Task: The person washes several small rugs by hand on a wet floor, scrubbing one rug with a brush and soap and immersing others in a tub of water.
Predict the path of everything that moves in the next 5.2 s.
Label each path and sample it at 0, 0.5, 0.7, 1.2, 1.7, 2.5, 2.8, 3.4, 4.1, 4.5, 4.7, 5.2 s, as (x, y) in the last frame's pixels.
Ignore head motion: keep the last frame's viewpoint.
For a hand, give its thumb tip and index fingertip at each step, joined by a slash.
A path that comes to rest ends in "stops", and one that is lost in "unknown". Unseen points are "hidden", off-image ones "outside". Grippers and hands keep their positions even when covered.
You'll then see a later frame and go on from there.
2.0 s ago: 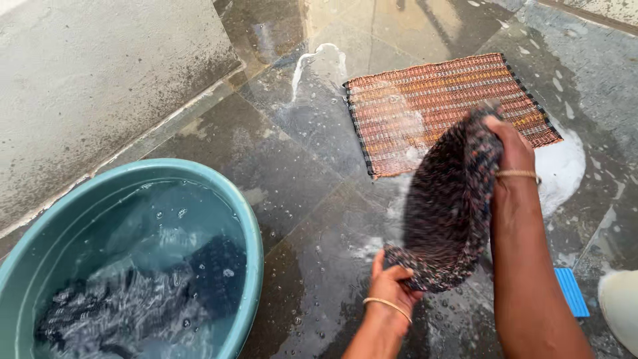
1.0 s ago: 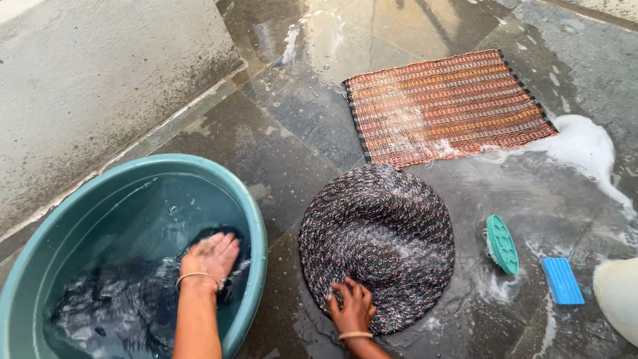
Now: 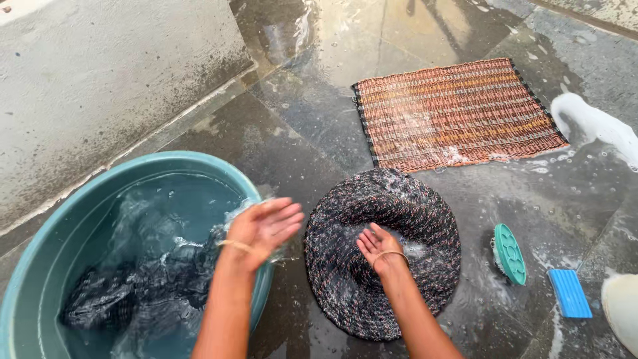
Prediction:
round dark speckled braided mat: (383, 253) (383, 253) (383, 253) (384, 249) (392, 214) (386, 254) (421, 170) (404, 181) (382, 169) (382, 183) (374, 179) (178, 201)
left hand: (267, 210)/(283, 208) (226, 233)/(226, 228) (227, 232)/(233, 228) (325, 268)/(303, 264) (344, 198)/(344, 199) (336, 284)/(324, 285) (343, 144)/(336, 150) (294, 116)/(263, 122) (282, 129)/(266, 134) (283, 131)/(270, 133) (276, 130)/(263, 127) outside
right hand: (379, 225)/(375, 220) (406, 213)/(398, 212) (390, 253)/(387, 252) (420, 266)/(437, 258) (449, 219)/(452, 225) (440, 273)/(455, 277) (509, 159)/(514, 164) (533, 125)/(527, 118) (497, 124)/(500, 120) (491, 129)/(493, 125) (485, 125)/(486, 121) (290, 119)/(280, 82)

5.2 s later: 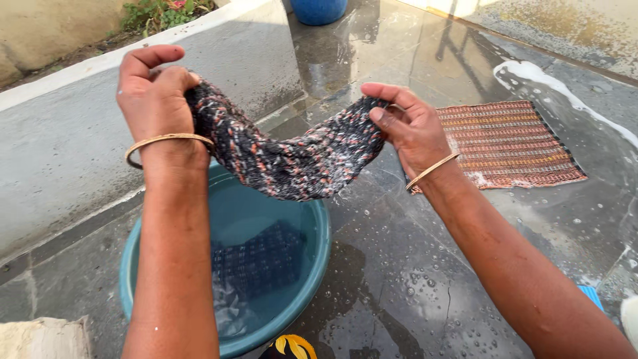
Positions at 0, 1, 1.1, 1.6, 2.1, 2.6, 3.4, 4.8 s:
round dark speckled braided mat: (289, 168) (245, 231) (246, 232) (243, 238) (255, 223) stops
black rectangular woven rug: hidden hidden hidden hidden outside outside outside (400, 226)
left hand: (195, 77)/(176, 55) (283, 287)/(287, 244) (279, 290)/(289, 250) (280, 277)/(277, 271) (426, 217)/(417, 213) (462, 326)/(457, 300) (428, 328)/(433, 310) (396, 282)/(398, 266)
right hand: (375, 113)/(369, 93) (333, 262)/(321, 248) (353, 255)/(343, 241) (455, 264)/(443, 252) outside outside outside (516, 268)/(519, 266)

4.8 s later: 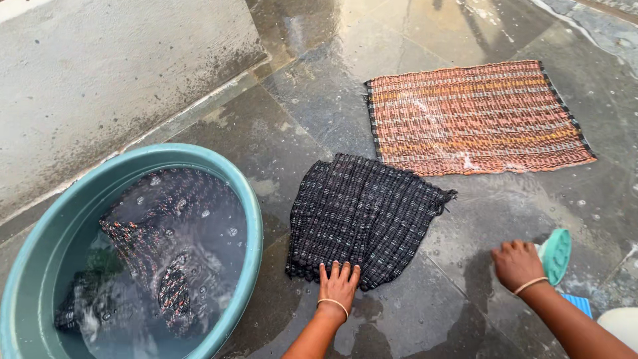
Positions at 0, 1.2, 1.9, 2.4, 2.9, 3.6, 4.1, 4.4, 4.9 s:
black rectangular woven rug: (361, 219) (414, 233) (418, 236) (414, 235) (414, 235) (424, 262) (424, 252) (404, 269) (404, 269)
blue soap bar: (577, 305) (577, 305) (521, 322) (298, 306) (291, 301) (342, 213) (389, 283) (446, 262) (523, 255)
left hand: (352, 283)/(356, 265) (319, 304)/(316, 287) (303, 315)/(287, 314) (310, 347)/(270, 314) (287, 293)/(271, 288) outside (379, 298)/(368, 265) (360, 356)/(351, 312) (338, 301)/(327, 287)
right hand: (489, 265)/(493, 262) (512, 257)/(510, 241) (499, 315)/(526, 285) (306, 323)/(288, 314) (301, 302)/(291, 295) (340, 230)/(336, 223) (391, 301)/(384, 289) (437, 270)/(442, 259) (496, 246)/(510, 253)

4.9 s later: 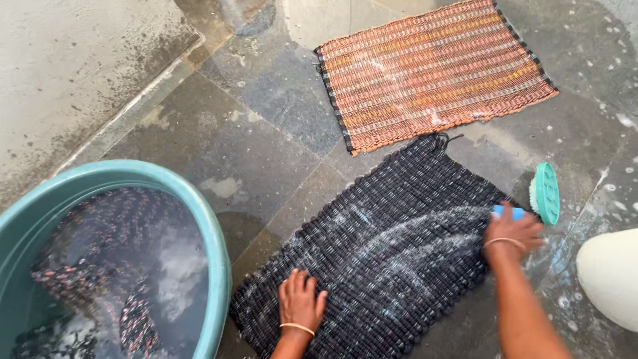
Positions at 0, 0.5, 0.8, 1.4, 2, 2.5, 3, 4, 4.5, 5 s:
black rectangular woven rug: (384, 254) (384, 254) (410, 240) (403, 245) (400, 251) (406, 220) (407, 220) (424, 202) (417, 203) (417, 203)
blue soap bar: (508, 213) (389, 167) (548, 220) (424, 189) (466, 210) (512, 147) (410, 122) stops
left hand: (330, 296)/(316, 282) (372, 325)/(350, 287) (373, 262)/(356, 227) (359, 310)/(344, 285) (329, 214)/(299, 212) (293, 229)/(265, 224) (347, 266)/(331, 246) (429, 297)/(440, 234) (367, 284)/(360, 247) (347, 296)/(339, 260)
right hand: (481, 208)/(496, 212) (390, 183)/(381, 174) (529, 221)/(539, 213) (417, 206)/(415, 189) (453, 196)/(457, 184) (502, 120)/(516, 122) (426, 186)/(451, 170) (541, 179)/(557, 158) (537, 246)/(580, 239) (590, 269)/(631, 249)

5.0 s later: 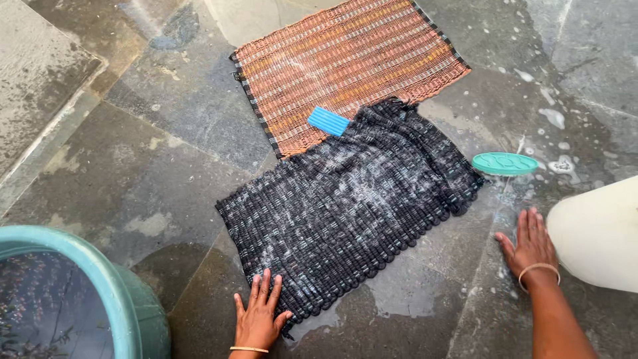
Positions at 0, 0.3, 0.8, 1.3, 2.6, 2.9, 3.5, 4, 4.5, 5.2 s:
black rectangular woven rug: (349, 204) (349, 204) (335, 209) (357, 213) stops
green oval scrub brush: (504, 164) (504, 164) (504, 164) (508, 167) (321, 272) (348, 249) (409, 217) (392, 226) (359, 249) (381, 219)
left hand: (290, 313)/(278, 277) (288, 316)/(279, 277) (289, 322)/(282, 281) (351, 326)/(338, 293) outside/(297, 319) outside/(298, 323) outside/(303, 325) outside/(302, 333) outside/(302, 335) outside/(306, 334)
right hand: (499, 234)/(527, 209) (500, 245)/(540, 237) (339, 234)/(354, 206) (477, 164)/(479, 142) (326, 295)/(331, 249) (349, 269)/(346, 242) (387, 236)/(393, 211) (372, 248)/(375, 224) (358, 270)/(357, 244) (366, 242)/(368, 216)

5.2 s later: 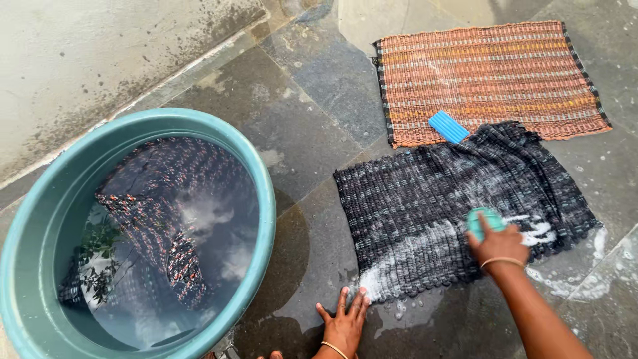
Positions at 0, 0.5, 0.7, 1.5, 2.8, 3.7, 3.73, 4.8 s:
green oval scrub brush: (484, 223) (356, 214) (373, 290) (349, 190) (399, 237) (362, 245) (346, 255) (313, 259)
left hand: (357, 334)/(366, 298) (362, 327)/(367, 308) (371, 328)/(373, 314) (370, 315)/(367, 305) (364, 315)/(349, 271) (364, 317)/(351, 269) (364, 318)/(351, 271) (357, 308)/(338, 270)
right hand: (455, 241)/(466, 218) (356, 240)/(349, 215) (374, 299)/(354, 271) (342, 206)/(344, 182) (391, 255)/(393, 231) (366, 252)/(371, 229) (358, 260)/(360, 234) (320, 266)/(315, 241)

